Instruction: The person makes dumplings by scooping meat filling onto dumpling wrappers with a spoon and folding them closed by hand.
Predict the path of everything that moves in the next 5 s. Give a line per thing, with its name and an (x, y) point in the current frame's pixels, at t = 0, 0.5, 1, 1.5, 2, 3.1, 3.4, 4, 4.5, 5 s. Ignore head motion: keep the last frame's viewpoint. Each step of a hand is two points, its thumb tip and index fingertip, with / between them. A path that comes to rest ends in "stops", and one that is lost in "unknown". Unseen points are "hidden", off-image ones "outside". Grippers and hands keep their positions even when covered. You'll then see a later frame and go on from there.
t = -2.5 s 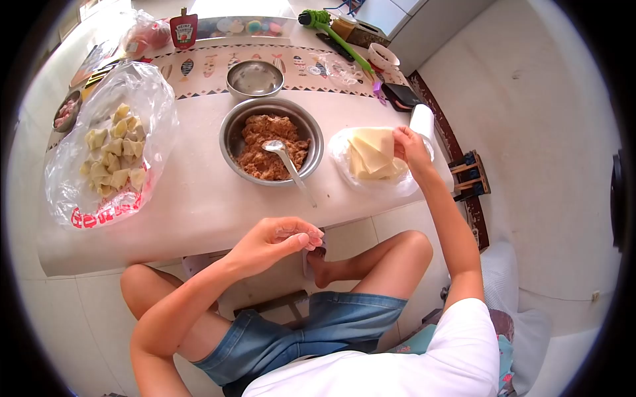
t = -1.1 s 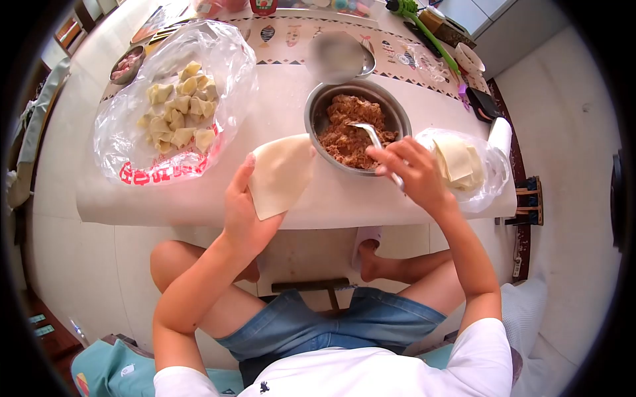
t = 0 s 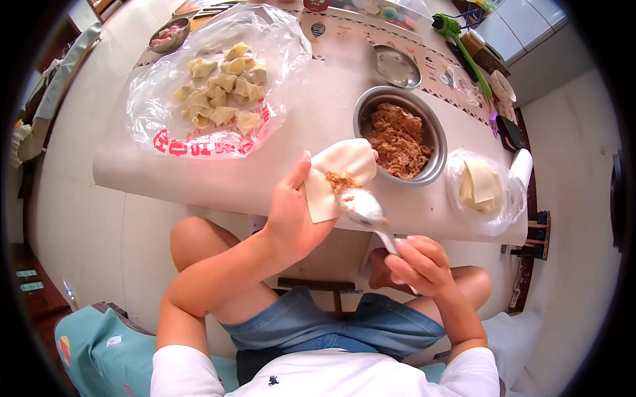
metal spoon: (378, 223) (413, 177) (403, 210) (395, 204) (413, 168) stops
dumpling wrapper: (338, 177) (354, 185) (349, 172) (352, 187) (357, 170) (388, 170) (385, 174) (398, 168) (346, 109) (373, 142)
left hand: (309, 151)/(354, 151) (322, 156)/(367, 159) (318, 144)/(359, 139) (331, 152)/(362, 162) (327, 147)/(361, 143) (394, 185)/(396, 157) (377, 175)/(385, 161) (378, 187)/(390, 158) (340, 122)/(337, 98) (360, 165)/(367, 127)
right hand: (391, 268)/(391, 257) (459, 213)/(439, 192) (453, 198)/(429, 201) (413, 233)/(406, 226) (395, 226)/(410, 188) (417, 183)/(425, 188) (405, 195)/(412, 194) (405, 189)/(415, 169) (391, 70)/(397, 75) (388, 165)/(390, 157)

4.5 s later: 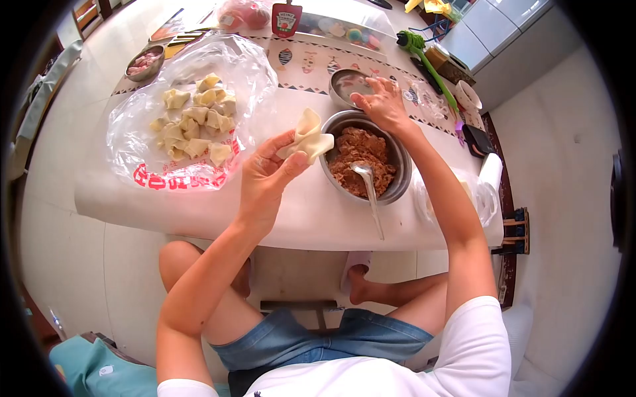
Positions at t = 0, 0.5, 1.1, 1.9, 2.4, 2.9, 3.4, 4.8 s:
metal spoon: (370, 189) (370, 189) (370, 189) (370, 189) (370, 189) (370, 189) (386, 175) (354, 220)
dumpling wrapper: (308, 140) (333, 171) (342, 203) hidden hidden hidden hidden hidden
dumpling wrapper: hidden hidden hidden (444, 195) (454, 184) (352, 227) (298, 189) (325, 213)
left hand: (303, 153)/(300, 129) (323, 192)/(327, 157) (338, 206)/(348, 179) (324, 167)/(339, 148) (342, 191)/(359, 178) (346, 209)/(364, 202) (288, 177)/(297, 166) (292, 184)/(328, 188)
right hand: (353, 95)/(361, 98) (349, 190)/(349, 184) (356, 207)/(352, 193) (447, 201)/(450, 199) (479, 160)/(473, 161) (382, 237)/(380, 229) (396, 188)/(394, 179) (400, 238)/(386, 227)

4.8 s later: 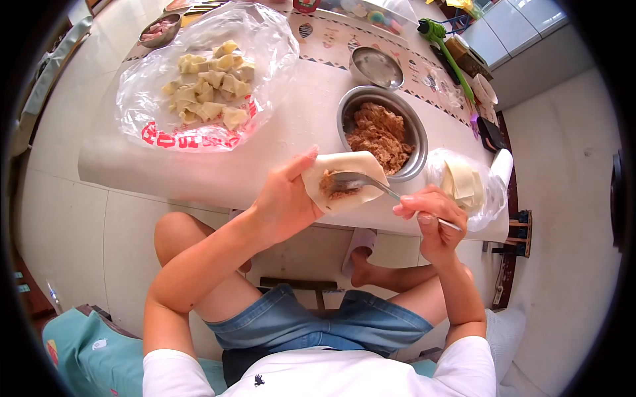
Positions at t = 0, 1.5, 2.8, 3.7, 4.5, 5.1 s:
metal spoon: (378, 186) (399, 178) (422, 161) stops
dumpling wrapper: (343, 181) (348, 162) (370, 183) (371, 179) (381, 183) (378, 164)
left hand: (312, 148)/(348, 155) (322, 139)/(353, 140) (345, 154)/(383, 169) (360, 175)/(369, 161) (368, 203)/(379, 169) (373, 181)/(378, 162)
right hand: (421, 211)/(407, 199) (414, 223)/(414, 214) (381, 213)/(387, 200) (386, 196)/(396, 185) (393, 189)/(406, 170) (424, 114)/(425, 107)

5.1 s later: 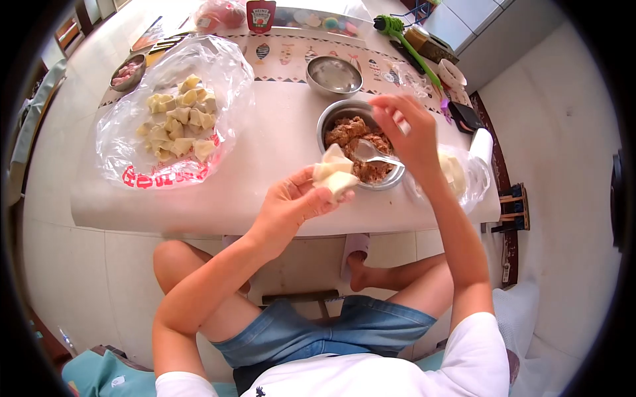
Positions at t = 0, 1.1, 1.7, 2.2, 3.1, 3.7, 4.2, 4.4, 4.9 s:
metal spoon: (380, 157) (380, 157) (380, 157) (380, 157) (380, 157) (380, 157) (380, 157) (373, 156) (356, 156)
large steel bowl of meat filling: (362, 144) (362, 144) (362, 144) (362, 144) (362, 144) (358, 147) (332, 149) stops
dumpling wrapper: (335, 172) (324, 171) (322, 179) (337, 207) hidden hidden hidden hidden hidden
dumpling wrapper: hidden hidden hidden hidden (438, 170) (453, 152) (388, 177) (326, 216) (263, 186)
left hand: (330, 190)/(337, 170) (311, 186)/(319, 169) (324, 193)/(321, 162) (334, 217)/(351, 202) (343, 193)/(354, 174) (328, 177)/(334, 174) (293, 161)/(347, 170) (306, 187)/(338, 195) (235, 166)/(278, 156)
right hand: (374, 113)/(375, 106) (338, 173)/(343, 168) (337, 182)/(333, 166) (350, 205)/(339, 174) (446, 168)/(442, 172) (472, 138)/(468, 132) (414, 123)/(400, 111) (327, 172)/(317, 159) (370, 160)/(367, 152)

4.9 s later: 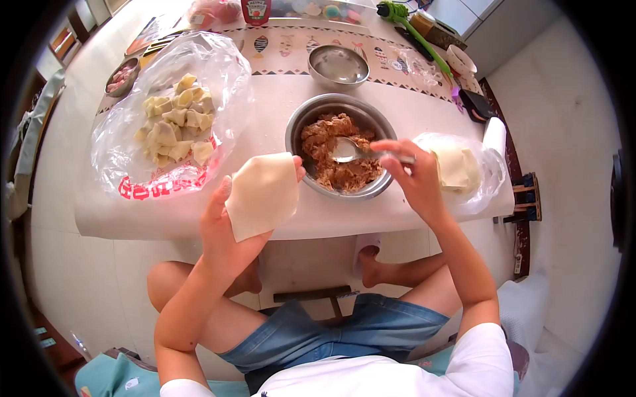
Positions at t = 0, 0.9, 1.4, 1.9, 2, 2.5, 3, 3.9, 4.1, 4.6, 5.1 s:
metal spoon: (366, 154) (316, 233) (323, 218) (334, 208) (333, 216) (335, 219) (342, 172) stops
dumpling wrapper: (263, 194) (281, 207) (280, 192) (287, 197) (288, 197) (288, 185) (291, 185) (320, 226) (319, 225) (337, 221) (333, 212)
left hand: (231, 174)/(279, 159) (243, 183)/(293, 167) (237, 171)/(287, 160) (246, 172)/(298, 168) (248, 169)/(299, 167) (240, 168)/(292, 157) (251, 163)/(293, 153) (301, 182)/(348, 191) (290, 179)/(345, 193) (347, 246)/(364, 225) (314, 195)/(356, 202)
right hand: (381, 159)/(377, 149) (356, 272)/(348, 259) (398, 231)/(375, 218) (381, 265)/(377, 254) (374, 261)/(365, 260) (402, 207)/(377, 206) (357, 228)/(356, 199) (332, 231)/(325, 210) (346, 239)/(343, 229) (341, 220)/(356, 208) (362, 223)/(355, 228)

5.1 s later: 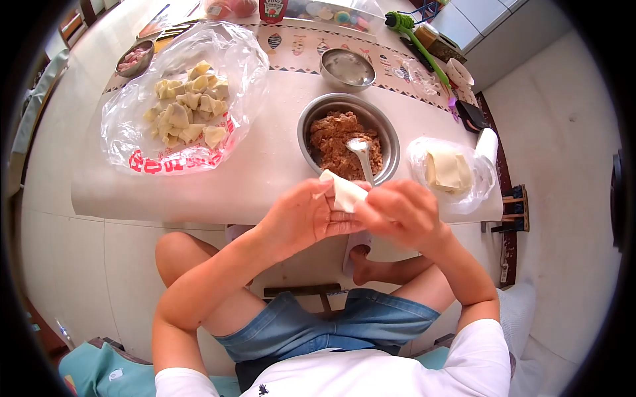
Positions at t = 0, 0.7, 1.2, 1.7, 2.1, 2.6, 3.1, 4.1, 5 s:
dumpling wrapper: (346, 193) (340, 175) (304, 131) (319, 149) (331, 170) (341, 197) hidden hidden hidden
dumpling wrapper: hidden hidden hidden hidden hidden hidden (448, 170) (393, 195) (308, 207)
left hand: (330, 175)/(364, 187) (340, 186)/(342, 161) (314, 147)/(303, 114) (321, 168)/(321, 129) (332, 192)/(345, 150) (346, 215)/(356, 200) (266, 100)/(291, 87) (334, 160)/(385, 187) (295, 189)/(322, 182)
right hand: (370, 204)/(366, 206) (354, 188)/(358, 154) (354, 60)/(356, 62) (343, 166)/(336, 147) (351, 163)/(360, 148) (361, 191)/(354, 178) (454, 176)/(457, 170) (418, 152)/(416, 149) (381, 194)/(368, 178)

